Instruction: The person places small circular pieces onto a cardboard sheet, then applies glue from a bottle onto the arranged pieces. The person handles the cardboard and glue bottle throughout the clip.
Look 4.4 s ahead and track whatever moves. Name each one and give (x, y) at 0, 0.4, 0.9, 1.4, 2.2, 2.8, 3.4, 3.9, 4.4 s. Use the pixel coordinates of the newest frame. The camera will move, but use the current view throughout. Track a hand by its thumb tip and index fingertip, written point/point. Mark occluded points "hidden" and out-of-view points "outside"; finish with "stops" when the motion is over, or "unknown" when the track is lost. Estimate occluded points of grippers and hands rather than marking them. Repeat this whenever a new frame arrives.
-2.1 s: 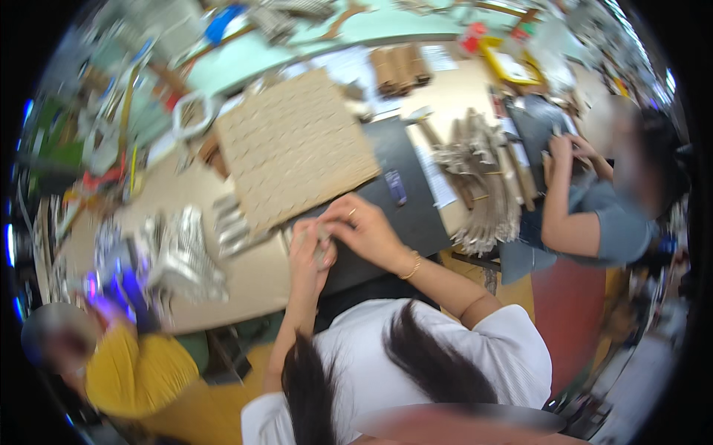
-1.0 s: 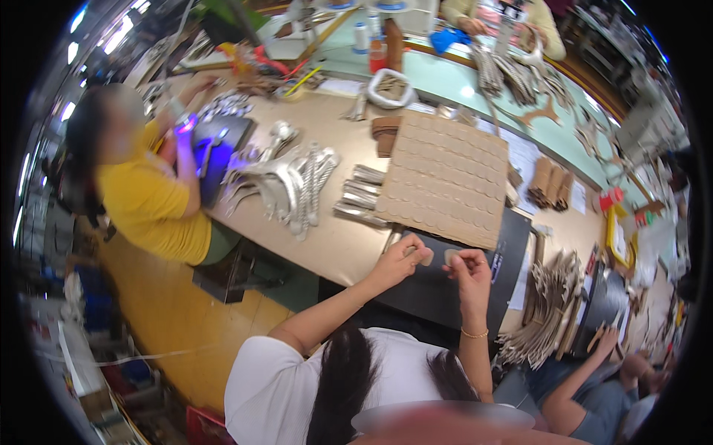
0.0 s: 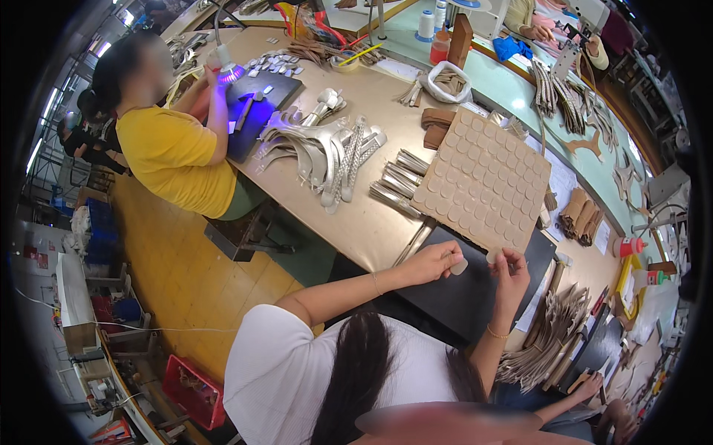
small stack of beige oval pieces: (458, 265) (461, 266) (461, 273) (462, 274) (456, 272) (453, 250) (438, 260) (438, 258) (437, 266)
beige oval piece: (494, 257) (493, 251) (492, 252) (492, 244) (475, 242) (473, 236) stops
beige oval piece: hidden hidden hidden hidden hidden (451, 256) (483, 244) stops
left hand: (463, 256)/(458, 262) (464, 261)/(465, 257) (465, 269)/(462, 266) (464, 273)/(457, 269) (458, 270)/(451, 266) (465, 240)/(461, 248) (452, 230)/(463, 243) (450, 227)/(462, 246) (455, 236)/(459, 256)
right hand: (501, 254)/(502, 251) (500, 247)/(501, 245) (500, 248)/(501, 246) (505, 239)/(506, 237) (485, 238)/(489, 234) (469, 251)/(471, 252) (497, 240)/(499, 241) (495, 239)/(498, 240) (456, 263)/(462, 251)

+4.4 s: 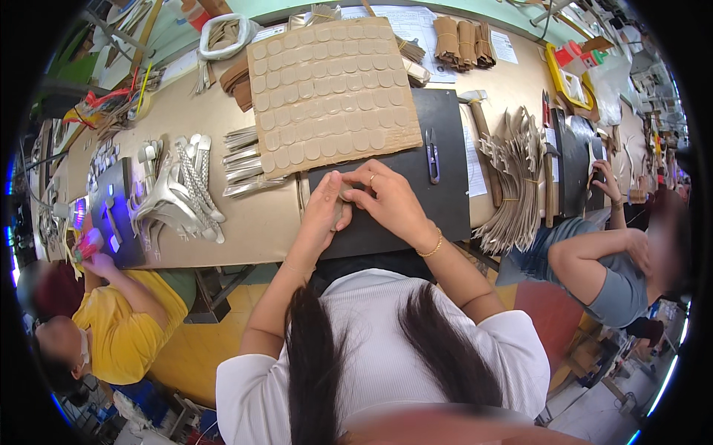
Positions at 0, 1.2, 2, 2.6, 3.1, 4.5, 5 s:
small stack of beige oval pieces: (339, 210) (339, 199) (342, 190) (335, 213) (340, 207) (343, 205) (341, 201)
beige oval piece: (346, 192) (393, 136) (386, 142) (412, 144) (408, 135) (393, 137) (393, 137)
left hand: (329, 170)/(353, 181) (352, 190)/(346, 187) (343, 185)/(336, 165) (338, 196)/(342, 181) (347, 200)/(351, 185) (350, 201)/(348, 182) (351, 194)/(348, 182)
right hand: (351, 195)/(347, 179) (401, 131)/(403, 125) (369, 162)/(373, 151) (408, 147)/(404, 141) (412, 129)/(412, 125) (411, 133)/(415, 128) (375, 171)/(375, 159)

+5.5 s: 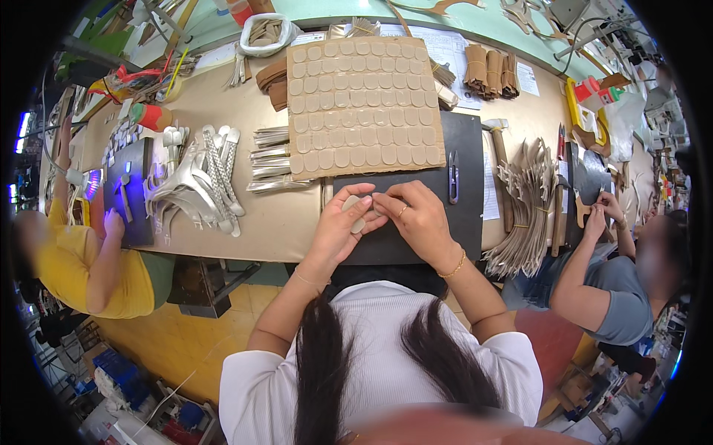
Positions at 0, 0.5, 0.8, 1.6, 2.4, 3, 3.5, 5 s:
cardboard sheet covered with oval pieces: (364, 105) (364, 105) (364, 105) (400, 161) stops
small stack of beige oval pieces: (354, 212) (302, 174) (264, 103) (311, 157) (393, 253) (389, 267) (356, 193) (346, 213)
beige oval piece: (373, 201) (435, 148) (446, 119) (486, 189) (453, 88) (449, 97) stops
beige oval piece: hidden hidden hidden hidden hidden hidden (385, 180) (462, 76)
left hand: (365, 198)/(370, 190) (316, 165)/(320, 153) (257, 101)/(262, 92) (310, 151)/(312, 138) (392, 245)/(397, 241) (392, 262)/(397, 260) (376, 187)/(375, 179) (359, 192)/(368, 182)
right hand: (388, 211)/(383, 199) (439, 148)/(441, 148) (446, 116)/(452, 118) (478, 180)/(482, 181) (457, 85)/(460, 84) (451, 92)/(459, 85) (393, 183)/(399, 180) (460, 76)/(456, 73)

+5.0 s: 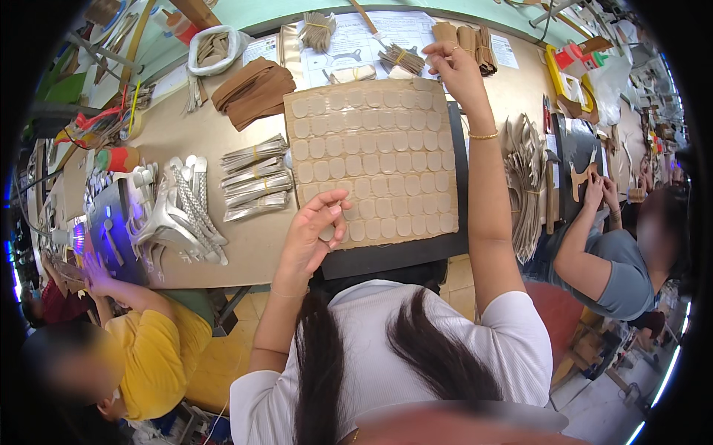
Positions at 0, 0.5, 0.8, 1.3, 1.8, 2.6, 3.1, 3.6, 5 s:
beige oval piece: (432, 60) hidden hidden hidden (489, 81) (406, 79) (402, 82) hidden hidden
beige oval piece: hidden hidden hidden hidden hidden hidden hidden (329, 202) (384, 77)
left hand: (336, 208)/(344, 194) (331, 206)/(342, 195) (332, 206)/(342, 196) (339, 206)/(348, 196) (337, 212)/(344, 202) (338, 212)/(341, 198) (334, 205)/(340, 190) (319, 196)/(337, 187) (318, 200)/(329, 199)
right hand: (430, 61)/(425, 57) (411, 80)/(415, 78) (412, 72)/(417, 72) (502, 83)/(506, 86) (491, 80)/(500, 87) (408, 72)/(416, 72) (402, 78)/(411, 75) (371, 138)/(368, 118) (389, 73)/(391, 70)

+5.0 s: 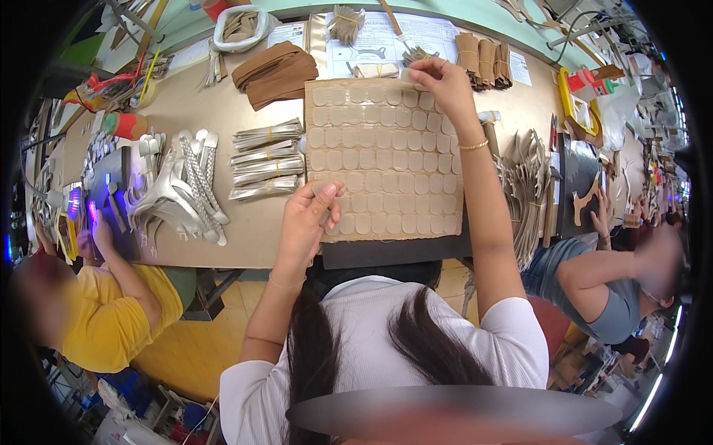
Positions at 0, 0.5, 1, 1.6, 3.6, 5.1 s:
small stack of beige oval pieces: (325, 214) (323, 212) (325, 215) hidden (339, 208) hidden
beige oval piece: (409, 76) (403, 81) (407, 82) (401, 91) (401, 91) hidden
beige oval piece: hidden hidden hidden (346, 184) (376, 99) hidden
left hand: (330, 186)/(340, 187) (327, 185)/(338, 186) (330, 185)/(339, 178) (333, 186)/(338, 183) (341, 203)/(329, 165) (308, 101)/(302, 97)
right hand: (412, 73)/(414, 71) (408, 78)/(412, 73) (403, 82)/(409, 74) (360, 179)/(358, 170) (392, 191)/(389, 169) (383, 73)/(384, 71)

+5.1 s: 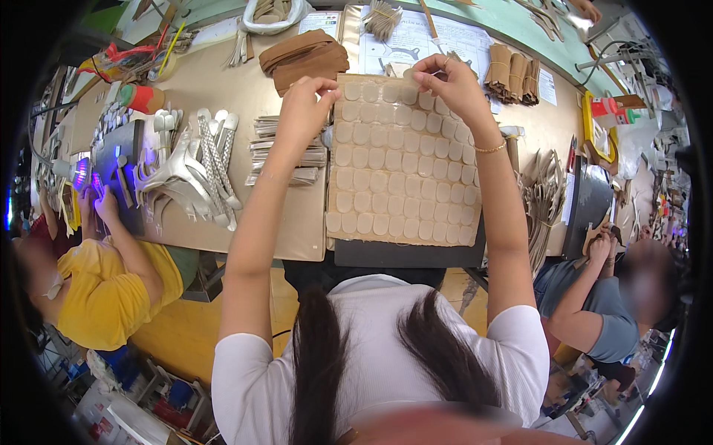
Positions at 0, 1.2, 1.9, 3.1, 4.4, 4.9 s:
left hand: (337, 93)/(331, 88) (331, 78)/(323, 68) (331, 69)/(321, 71) (335, 62)/(350, 65) (308, 191)/(310, 186) (310, 182)/(302, 176)
right hand: (417, 75)/(417, 73) (419, 76)/(432, 54) (422, 87)/(432, 97) (403, 70)/(404, 64) (489, 180)/(499, 167) (494, 176)/(493, 164)

